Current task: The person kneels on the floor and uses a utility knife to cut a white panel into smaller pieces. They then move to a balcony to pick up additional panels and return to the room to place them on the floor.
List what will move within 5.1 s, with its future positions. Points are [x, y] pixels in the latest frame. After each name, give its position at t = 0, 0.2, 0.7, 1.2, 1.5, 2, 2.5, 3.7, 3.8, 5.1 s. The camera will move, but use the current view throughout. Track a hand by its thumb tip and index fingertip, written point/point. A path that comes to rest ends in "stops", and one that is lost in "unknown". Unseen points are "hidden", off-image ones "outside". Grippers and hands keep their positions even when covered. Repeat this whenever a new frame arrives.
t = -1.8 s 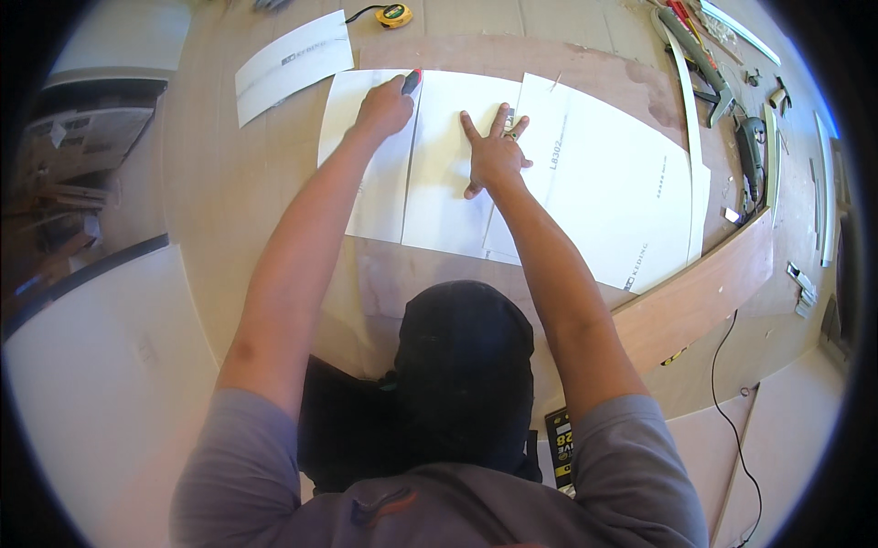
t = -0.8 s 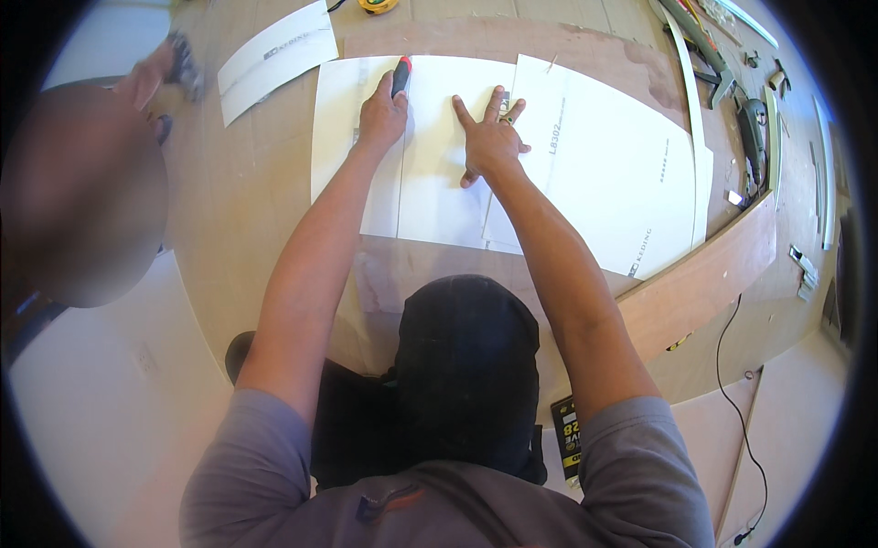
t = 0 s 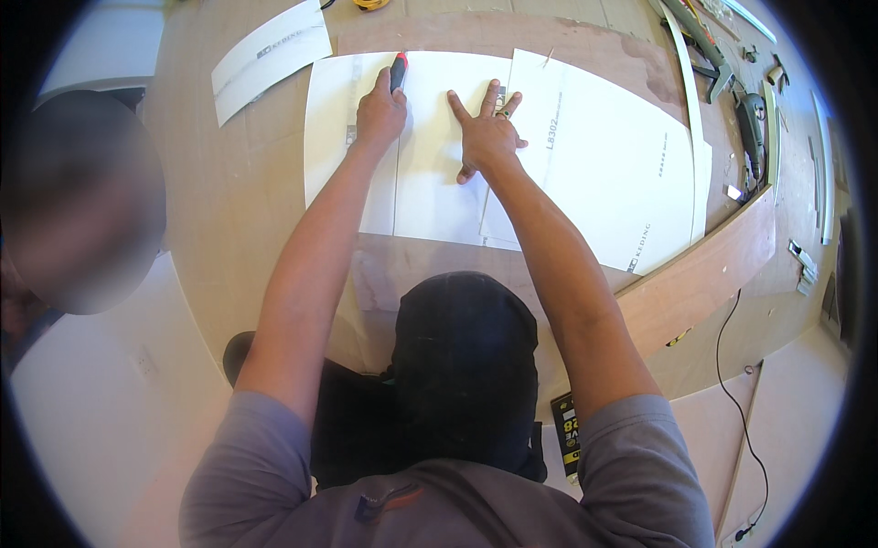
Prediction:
red and black utility knife: [398, 73] [397, 73] [402, 68] [386, 83] [353, 180] [341, 250] [353, 247] [478, 180] [510, 190] [311, 203]
narrow white laminate piece: [346, 137] [346, 137] [345, 138] [331, 145] [332, 151] [322, 163] [275, 105] [274, 157] stops
stack of large white laminate sheets: [571, 160] [571, 160] [571, 160] [571, 160] [571, 160] [571, 160] [571, 160] [602, 175] [609, 173] [618, 183]
left hand: [400, 91]/[384, 70] [402, 93]/[384, 72] [402, 90]/[391, 75] [385, 102]/[372, 87] [364, 196]/[364, 197] [354, 252]/[360, 254] [332, 265]/[339, 266] [483, 198]/[488, 199] [505, 204]/[504, 205] [315, 218]/[320, 217]

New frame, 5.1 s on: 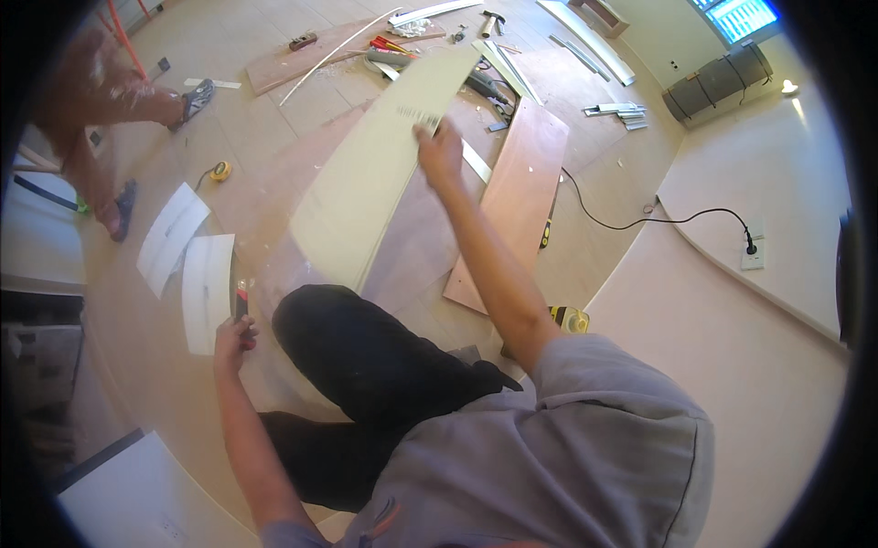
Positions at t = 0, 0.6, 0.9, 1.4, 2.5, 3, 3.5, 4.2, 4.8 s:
red and black utility knife: [241, 307] [244, 312] [248, 322] [252, 315] [230, 300] [187, 444] hidden hidden hidden
stack of large white laminate sheets: [377, 171] [412, 133] [404, 160] [409, 109] [375, 181] stops
left hand: [248, 314]/[252, 317] [250, 324]/[249, 329] [256, 332]/[253, 339] [258, 326]/[256, 334] [240, 316]/[234, 306] [231, 467]/[209, 427] outside/[148, 531] [60, 445]/[60, 406] unknown
right hand: [419, 128]/[427, 119] [414, 101]/[409, 86] [421, 167]/[404, 142] [401, 141]/[388, 131] [324, 299]/[321, 251] [356, 384]/[343, 321] [433, 422]/[461, 422] [228, 339]/[266, 337] unknown

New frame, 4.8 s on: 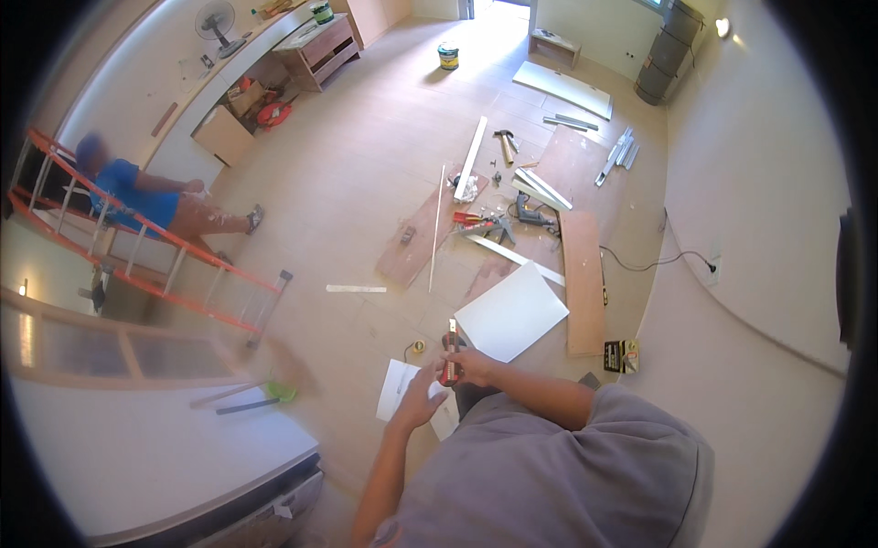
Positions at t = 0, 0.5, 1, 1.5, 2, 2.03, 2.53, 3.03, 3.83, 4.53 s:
red and black utility knife: [451, 356] [519, 318] [429, 311] [414, 326] [421, 246] [423, 242] [425, 199] [425, 199] hidden hidden
left hand: [439, 393]/[430, 363] [352, 492]/[354, 493] [240, 350]/[243, 352] [269, 287]/[273, 290] [246, 306]/[248, 311] [246, 307]/[248, 311] [263, 295]/[265, 302] [264, 323]/[267, 319] [288, 154]/[288, 161] [275, 174]/[276, 179]
right hand: [445, 354]/[441, 358] [524, 328]/[530, 337] [434, 326]/[437, 335] [413, 332]/[413, 340] [423, 251]/[421, 263] [426, 248]/[423, 259] [425, 292]/[427, 293] [443, 276]/[445, 281] [363, 175]/[364, 182] [388, 141]/[395, 145]

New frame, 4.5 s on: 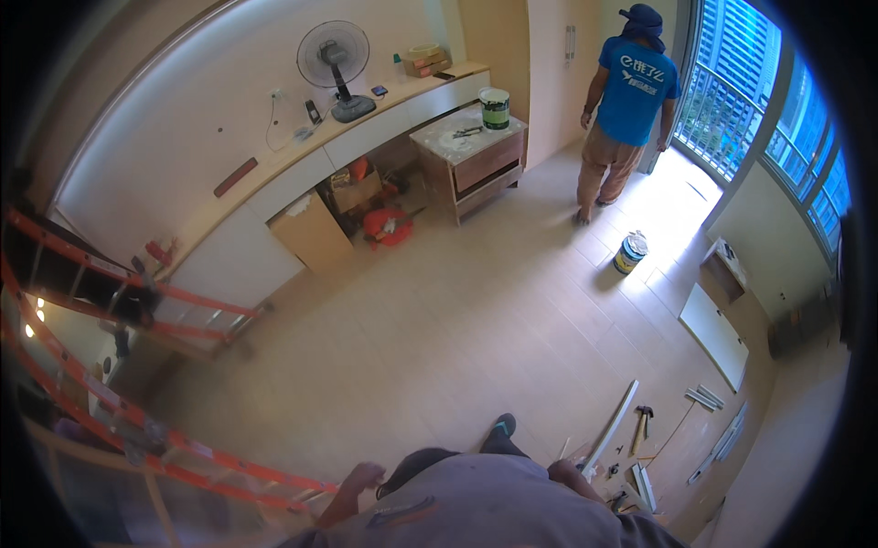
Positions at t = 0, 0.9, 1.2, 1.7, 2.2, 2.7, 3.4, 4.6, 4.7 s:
left hand: [386, 466]/[386, 468] [424, 308]/[421, 311] [524, 192]/[524, 195] [480, 243]/[474, 243] [525, 215]/[521, 217] [593, 144]/[592, 147] [626, 143]/[622, 145] [706, 150]/[703, 152] [706, 149]/[703, 151]
right hand: [547, 479]/[551, 478] [573, 417]/[570, 427] [574, 345]/[573, 350] [626, 307]/[625, 315] [643, 276]/[641, 282] [645, 235]/[642, 242] [681, 221]/[677, 224] [724, 211]/[721, 214] [723, 211]/[720, 215]

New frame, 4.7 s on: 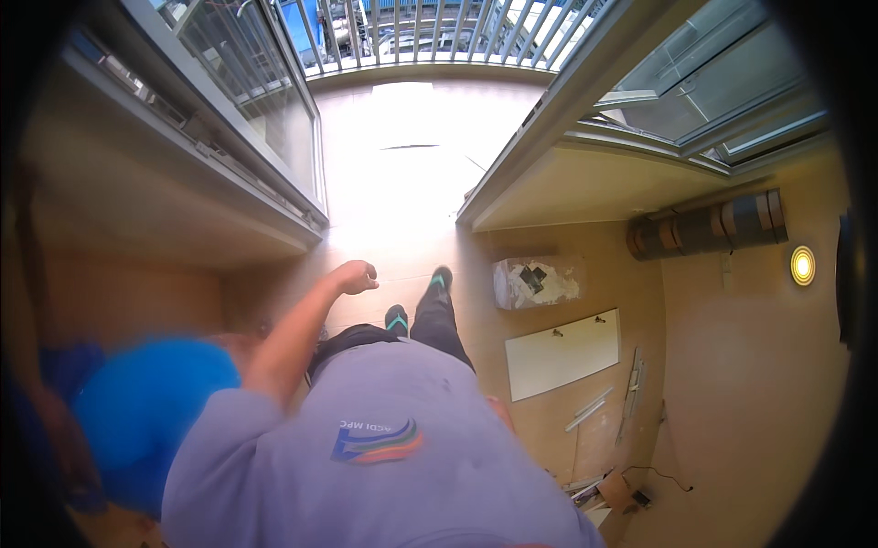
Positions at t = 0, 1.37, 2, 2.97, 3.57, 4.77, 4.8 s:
glue-coated yellowish white sheet: hidden [499, 134] [499, 134] [499, 134] [499, 134] [489, 98] [489, 97]
left hand: [374, 284]/[370, 278] [308, 174]/[309, 180] [305, 126]/[304, 132] [392, 83]/[382, 91] [453, 147]/[447, 150] [468, 84]/[466, 88] [469, 81]/[467, 84]
right hand: [487, 385]/[485, 385] [464, 241]/[463, 246] [443, 183]/[442, 189] [525, 170]/[542, 175] [531, 177]/[546, 176] [530, 170]/[547, 171] [528, 169]/[545, 172]

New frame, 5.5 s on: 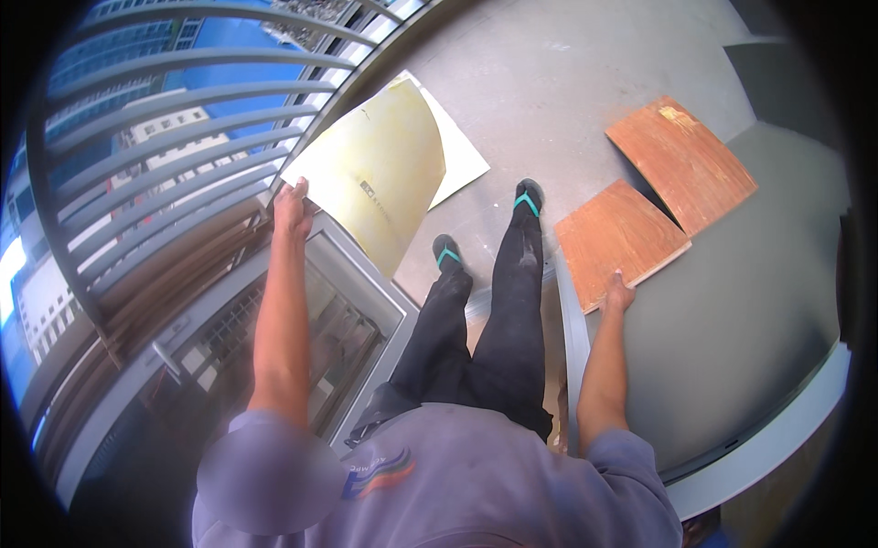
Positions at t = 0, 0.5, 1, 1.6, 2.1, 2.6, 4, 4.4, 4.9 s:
glue-coated yellowish white sheet: [376, 173] [320, 261] [276, 301] [314, 289] [361, 289] hidden hidden [600, 393] [655, 427]
orange-brown plywood board: [617, 242] [621, 241] [612, 238] [567, 291] [506, 391] [538, 424] [505, 442] [541, 465] [577, 480]
left hand: [302, 178]/[308, 180] [236, 281]/[240, 281] [234, 323]/[235, 320] [288, 312]/[284, 314] [321, 298]/[319, 297] [394, 307]/[391, 301] [528, 358]/[526, 353] [586, 420]/[593, 411] [665, 444]/[671, 437]
right hand: [618, 270]/[626, 275] [617, 269]/[624, 281] [621, 254]/[633, 258] [567, 308]/[586, 301] [513, 397]/[521, 389] [520, 416]/[527, 412] [487, 434]/[485, 434] [515, 460]/[513, 459] [557, 478]/[554, 476]

